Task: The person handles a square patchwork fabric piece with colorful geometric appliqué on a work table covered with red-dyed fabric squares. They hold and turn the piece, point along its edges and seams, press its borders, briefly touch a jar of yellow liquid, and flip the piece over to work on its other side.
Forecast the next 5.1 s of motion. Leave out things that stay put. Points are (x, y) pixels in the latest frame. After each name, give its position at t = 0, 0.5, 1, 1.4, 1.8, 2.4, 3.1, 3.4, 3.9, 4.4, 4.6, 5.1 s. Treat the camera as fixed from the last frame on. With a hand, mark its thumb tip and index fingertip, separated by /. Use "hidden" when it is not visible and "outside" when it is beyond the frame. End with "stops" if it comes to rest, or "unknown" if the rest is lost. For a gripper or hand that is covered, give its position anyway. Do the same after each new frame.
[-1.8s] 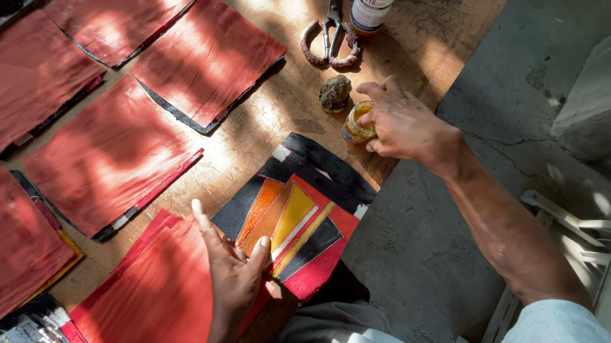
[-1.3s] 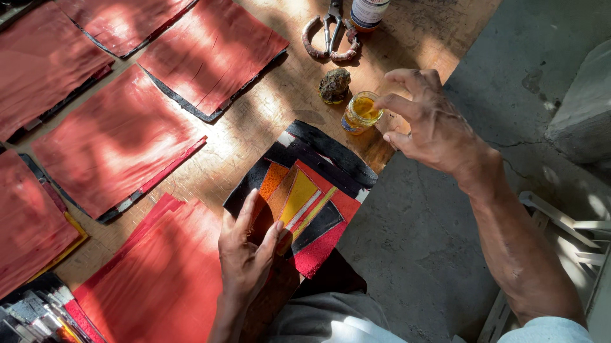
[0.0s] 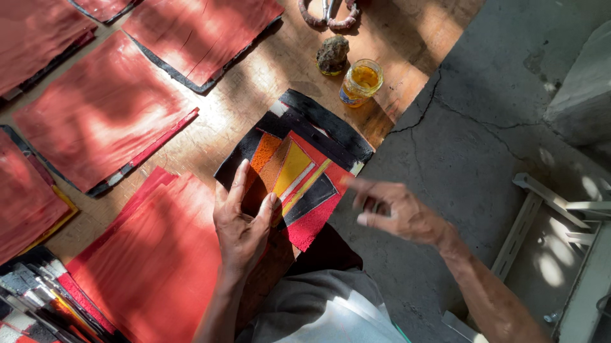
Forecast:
right hand: (364, 212)/(351, 168) (369, 194)/(361, 169) (367, 203)/(353, 171) (371, 210)/(352, 178) (381, 201)/(370, 167) (363, 234)/(347, 208) (358, 246)/(345, 214) (381, 132)/(378, 90) (383, 113)/(372, 86) (464, 128)/(501, 75) (384, 218)/(366, 163) (362, 237)/(337, 198)

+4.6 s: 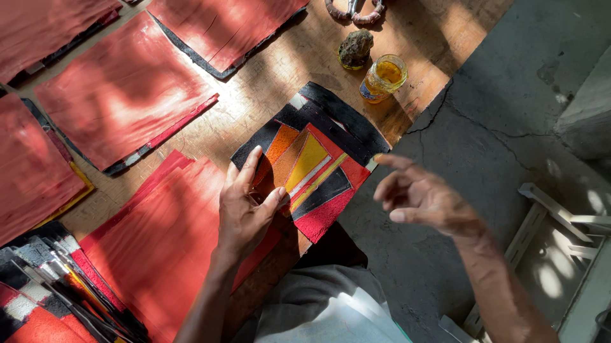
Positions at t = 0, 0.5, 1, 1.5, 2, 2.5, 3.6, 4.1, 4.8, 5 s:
right hand: (394, 216)/(379, 161) (369, 234)/(347, 194) (346, 253)/(320, 218) (350, 246)/(334, 224) (356, 246)/(340, 233) (356, 241)/(320, 217) (364, 254)/(323, 229) (402, 120)/(408, 87) (402, 153)/(421, 116) (376, 219)/(366, 164)

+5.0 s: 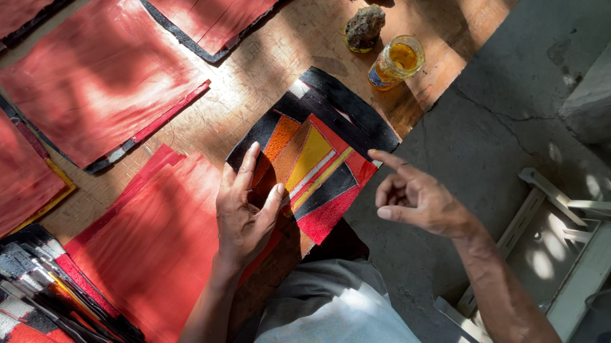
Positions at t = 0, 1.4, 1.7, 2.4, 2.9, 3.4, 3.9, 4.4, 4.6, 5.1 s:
left hand: (278, 189)/(255, 144) (275, 187)/(251, 145) (273, 191)/(250, 149) (270, 192)/(247, 150) (271, 188)/(247, 147) (258, 157)/(233, 112) (259, 121)/(249, 96) (259, 127)/(251, 103) stops
right hand: (379, 213)/(370, 154) (359, 255)/(349, 236) (410, 133)/(417, 85) (418, 114)/(417, 82) (379, 224)/(365, 181) (359, 250)/(342, 204) (349, 265)/(314, 228) (349, 247)/(328, 205) (378, 211)/(370, 158) (365, 238)/(346, 188)

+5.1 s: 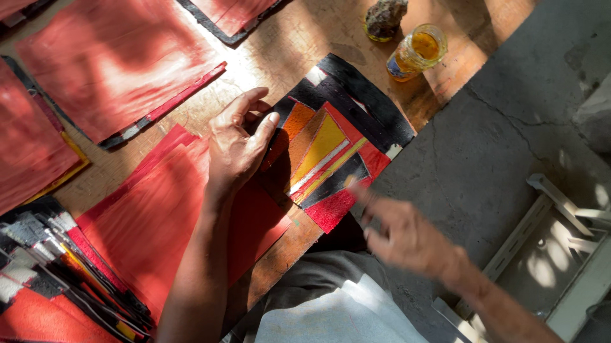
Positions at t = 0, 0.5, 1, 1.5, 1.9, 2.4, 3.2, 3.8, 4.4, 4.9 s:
colorful geometric patchwork piece: (328, 143) (328, 143) (343, 152) (306, 137) (310, 140) (320, 137) (318, 135) (321, 133) stops
left hand: (274, 117)/(267, 91) (294, 108)/(279, 99) (320, 156)/(351, 136) (293, 166)/(277, 127) (300, 168)/(282, 126) (308, 169)/(291, 122) (305, 170)/(288, 123) (307, 168)/(288, 122) stops
right hand: (370, 233)/(354, 181) (373, 241)/(328, 218) (440, 176)/(453, 136) (417, 102)/(408, 69) (410, 102)/(401, 77) (427, 92)/(427, 56) (395, 206)/(388, 148) (368, 236)/(357, 183) (372, 222)/(344, 205) (398, 191)/(383, 152)

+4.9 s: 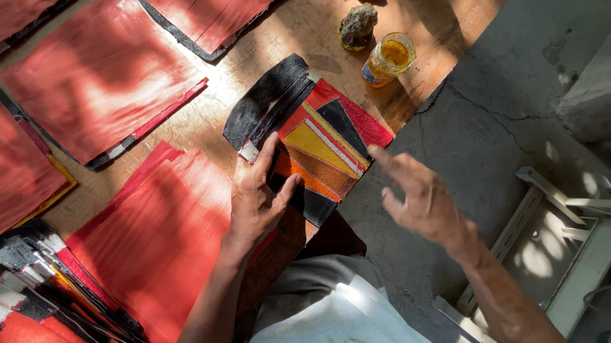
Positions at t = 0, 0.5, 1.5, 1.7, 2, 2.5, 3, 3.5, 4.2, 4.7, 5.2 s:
left hand: (298, 176)/(273, 132) (297, 177)/(274, 133) (283, 177)/(266, 139) (284, 178)/(267, 140) (279, 172)/(264, 136) (282, 175)/(264, 137) (282, 174)/(264, 135) (284, 171)/(266, 131) (286, 171)/(267, 130) (285, 173)/(268, 131) (283, 176)/(266, 135)
right hand: (386, 192)/(368, 155) (399, 180)/(363, 151) (397, 100)/(379, 79) (407, 91)/(393, 64) (423, 84)/(423, 61) (375, 197)/(365, 140) (364, 213)/(356, 170) (355, 229)/(338, 179) (364, 222)/(326, 208) (360, 240)/(318, 214) (387, 200)/(361, 168)

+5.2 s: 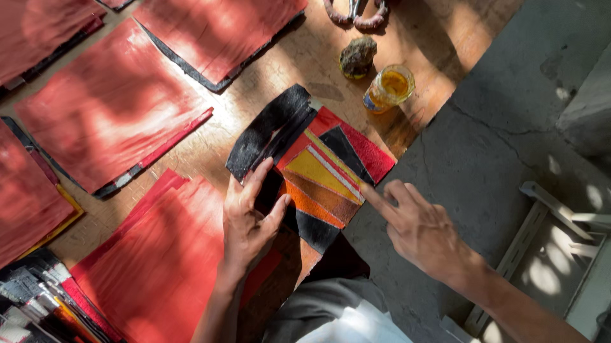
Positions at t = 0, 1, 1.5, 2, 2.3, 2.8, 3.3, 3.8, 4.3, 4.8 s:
right hand: (391, 220)/(364, 188) (392, 109)/(399, 96) (451, 178)/(469, 118) (367, 249)/(344, 200) (347, 268)/(316, 214) (365, 262)/(338, 217) (402, 195)/(413, 149) (392, 126)/(383, 96) (488, 132)/(523, 87) (375, 267)/(352, 223)

